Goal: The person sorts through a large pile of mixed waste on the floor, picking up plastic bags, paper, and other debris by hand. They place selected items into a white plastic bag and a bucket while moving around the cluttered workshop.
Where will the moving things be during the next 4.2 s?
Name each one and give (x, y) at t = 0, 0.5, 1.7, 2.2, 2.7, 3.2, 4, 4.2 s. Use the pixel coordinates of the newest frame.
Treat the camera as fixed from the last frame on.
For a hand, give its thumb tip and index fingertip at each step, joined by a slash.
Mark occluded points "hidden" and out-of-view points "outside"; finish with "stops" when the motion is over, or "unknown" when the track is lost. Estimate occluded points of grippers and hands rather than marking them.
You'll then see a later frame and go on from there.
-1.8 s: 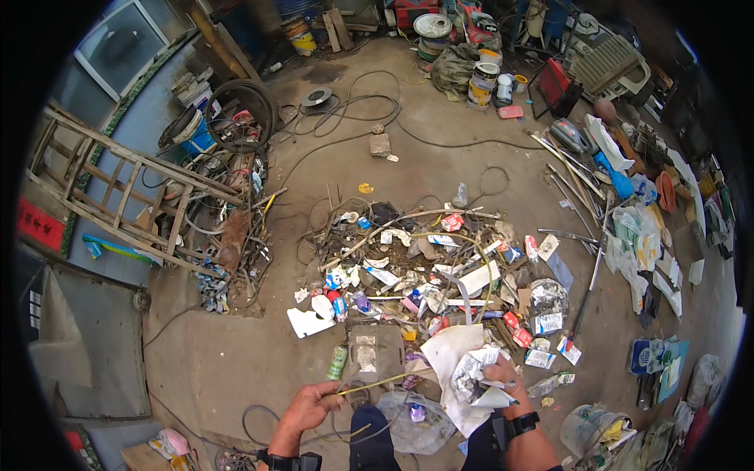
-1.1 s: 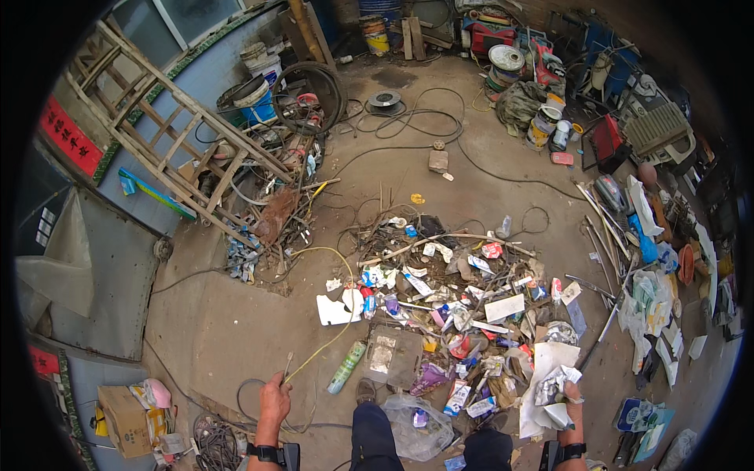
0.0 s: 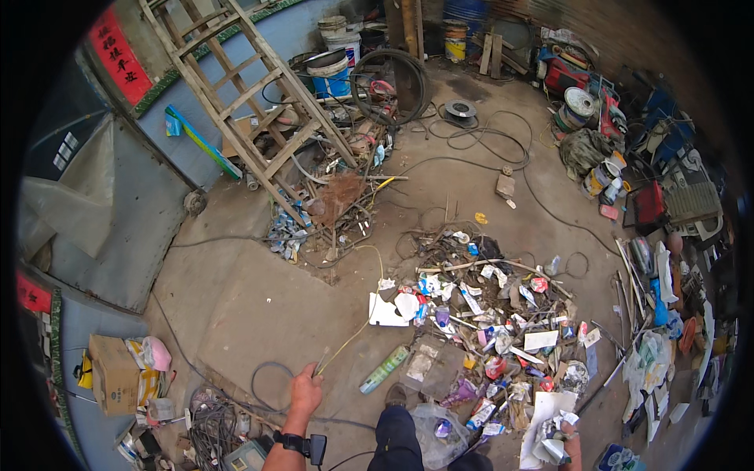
thin yellow wire: (377, 294) (379, 243) (387, 229) stops
bunch of crumpled white paper: (549, 432) (543, 445) outside (529, 470) (516, 456) (441, 427) (470, 418) (482, 443)
translucent plastic strap with beige end: hidden hidden (550, 412) (519, 420) (530, 410) (488, 346) (546, 392) (546, 415)
left hand: (320, 378)/(316, 366) (301, 269)/(298, 248) (510, 417)/(510, 415) (484, 456)/(483, 454) (490, 458)/(499, 446) (430, 446)/(441, 432) (448, 400)/(451, 394) (445, 393)/(443, 389)
right hand: (563, 424)/(556, 418) (562, 442)/(556, 436) outside/(508, 470) (548, 464)/(536, 457) (532, 444)/(517, 441) (454, 415)/(439, 413) (487, 408)/(477, 403) (497, 436)/(490, 428)

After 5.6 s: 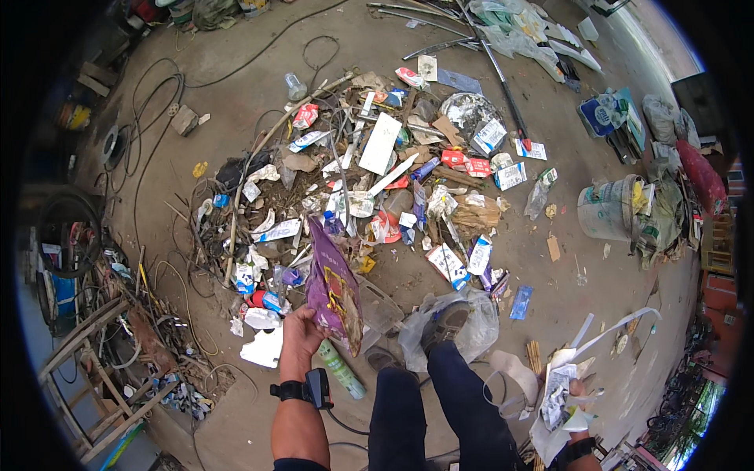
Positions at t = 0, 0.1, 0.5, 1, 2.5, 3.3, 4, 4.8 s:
bunch of crumpled white paper: (557, 404) (557, 403) (508, 337) (529, 360) hidden hidden hidden hidden
translucent plastic strap with beige end: (607, 330) (608, 325) (578, 267) (584, 297) (594, 262) (595, 302) (483, 246) (515, 272)
purple plastic package: (333, 288) (336, 290) (368, 305) (504, 316) (522, 321) (533, 339) (482, 312) (471, 334)
translucent white plastic bag: (450, 326) (450, 326) (450, 326) (450, 326) (457, 335) (495, 331) stops
dirty gray rag: hidden hidden hidden hidden (409, 323) (400, 335) (432, 330) (470, 349)
left hand: (312, 309)/(317, 302) (311, 317)/(319, 304) (342, 330)/(353, 318) (494, 343)/(489, 341) (461, 347)/(463, 343) (400, 340)/(395, 336) (430, 331)/(433, 325) (480, 353)/(470, 340)
right hand: (574, 382)/(551, 369) (577, 380)/(553, 368) (517, 319)/(521, 307) (538, 325)/(530, 317) (540, 333)/(546, 315) (548, 348)/(554, 335) (495, 325)/(507, 308) (498, 349)/(488, 331)

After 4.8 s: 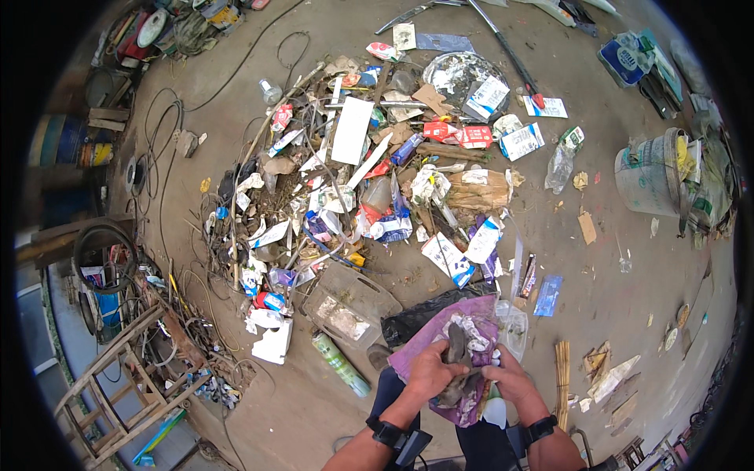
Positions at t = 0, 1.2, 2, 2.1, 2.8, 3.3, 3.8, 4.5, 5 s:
translucent plastic strap with beige end: (517, 268) (666, 274) (710, 157) (703, 152) (679, 150) (674, 183) hidden hidden (709, 196)
purple plastic package: (454, 347) (598, 258) (703, 194) (698, 192) (673, 186) hidden hidden hidden hidden
dirty gray rag: (455, 363) (586, 297) (701, 189) (695, 186) hidden hidden hidden hidden hidden
left hand: (466, 370)/(457, 353) (584, 313)/(563, 269) (502, 272)/(490, 267) (511, 278)/(497, 273) (527, 269)/(514, 265) (537, 281)/(523, 277) (562, 273)/(550, 272) (525, 284)/(512, 282) (516, 274)/(503, 274)
right hand: (482, 369)/(482, 342) (616, 322)/(629, 290) (711, 204)/(715, 209) (706, 200)/(711, 206) (671, 194)/(671, 193) (665, 187)/(664, 190) (664, 198)/(662, 190) (695, 176)/(691, 168) (723, 189)/(719, 188)

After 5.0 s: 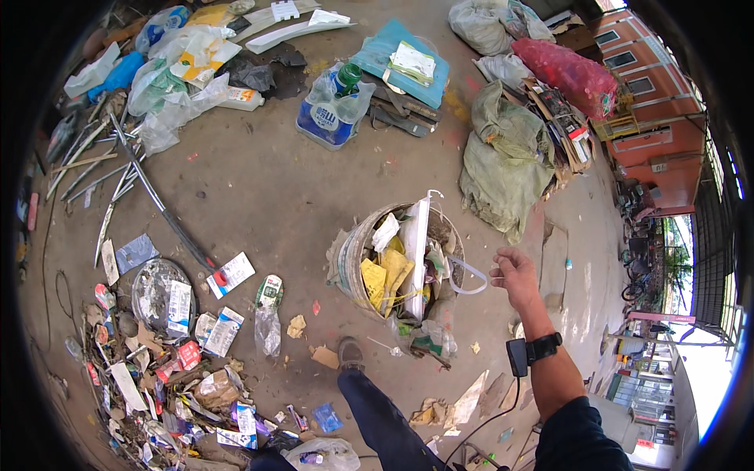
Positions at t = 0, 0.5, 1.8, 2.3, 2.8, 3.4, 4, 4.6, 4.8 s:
long looped translucent strapping: hidden hidden (172, 451) (174, 432) outside hidden hidden (103, 413) (108, 430)
left hand: outside outside (184, 462)/(182, 460) (190, 441)/(188, 442) outside unknown
right hand: (499, 258)/(494, 252) (407, 317)/(400, 319) (178, 441)/(182, 441) (204, 450)/(208, 450) (169, 467)/(174, 468) outside (81, 430)/(88, 426) (84, 390)/(88, 398) (145, 377)/(152, 378)

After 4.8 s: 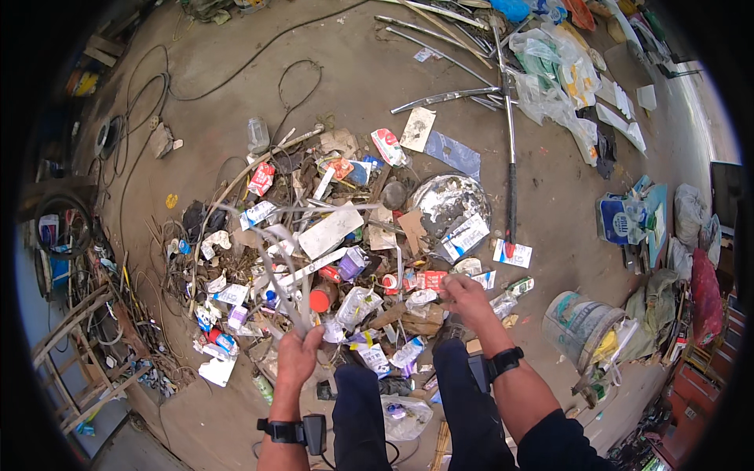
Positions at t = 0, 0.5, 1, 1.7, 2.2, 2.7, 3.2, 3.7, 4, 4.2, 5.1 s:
long looped translucent strapping: (283, 271) (226, 342) (192, 363) (385, 261) (514, 292) (456, 295) (451, 289) (418, 291) (407, 296) (423, 297) (434, 297)
short translucent plastic strap: (399, 265) (405, 265) (448, 249) (422, 293) hidden hidden hidden hidden hidden hidden hidden
long straight white strip: (324, 185) (324, 185) (324, 185) (324, 185) (324, 185) (324, 185) (302, 221) (306, 292) (382, 316) (399, 311) (414, 300)
white strip with pointed tip: (312, 268) (312, 268) (312, 268) (312, 268) (312, 268) (312, 268) (312, 268) (312, 268) (312, 268) (312, 268) (342, 287)
white rectangular panel: (331, 231) (331, 231) (331, 231) (331, 231) (331, 231) (331, 231) (331, 231) (337, 242) (389, 232) stops
left hand: (321, 330)/(319, 341) (263, 364)/(265, 370) (217, 394)/(227, 400) (415, 334)/(389, 306) (433, 353)/(435, 339) (272, 293)/(267, 284) (277, 308)/(273, 314) (338, 377)/(340, 381) (389, 406)/(389, 409) (385, 396)/(381, 398) (334, 321)/(335, 321)
right hand: (448, 278)/(440, 281) (397, 284)/(405, 282) (452, 237)/(445, 233) (415, 318)/(397, 312) (532, 293)/(528, 296) (456, 311)/(457, 316) (440, 312)/(441, 316) (411, 319)/(407, 322) (405, 322)/(392, 323) (407, 325)/(401, 324) (416, 323)/(411, 321)

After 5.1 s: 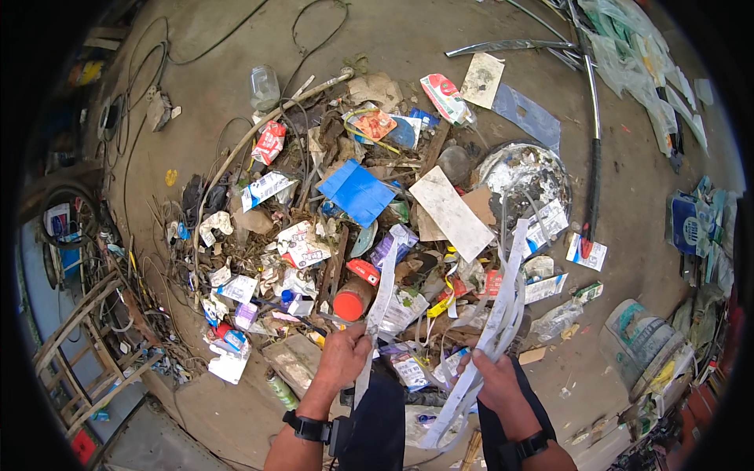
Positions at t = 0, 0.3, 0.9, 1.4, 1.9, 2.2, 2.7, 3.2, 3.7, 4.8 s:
long looped translucent strapping: (504, 318) (496, 323) (487, 330) (497, 317) (494, 309) (498, 304) (518, 311) (516, 317) (513, 315) (506, 312)
long straight white strip: (487, 336) (481, 334) (481, 332) (427, 332) (254, 338) (228, 389) (248, 392) (244, 359) stops
white strip with pointed tip: (377, 312) (408, 341) (449, 350) (407, 337) (275, 336) (236, 398) (262, 400) (255, 386) stops
crumpled translucent plastic scrap: hidden hidden hidden hidden (307, 278) (307, 278) (307, 278) (306, 279) (293, 296) (318, 304)
left hand: (364, 339)/(366, 337) (398, 362)/(407, 361) (443, 373)/(446, 364) (422, 372)/(428, 360) (307, 361)/(306, 350) (268, 418)/(262, 407) (291, 389)/(284, 382) (300, 292)/(293, 281) (287, 307)/(285, 302) (309, 298)/(307, 287)
right hand: (476, 351)/(468, 344) (471, 355)/(461, 345) (462, 365)/(451, 360) (478, 351)/(471, 345) (478, 345)/(473, 337) (483, 344)/(478, 335) (500, 342)/(505, 334) (501, 351)/(502, 346) (497, 353)/(497, 349) (491, 349)/(491, 346)

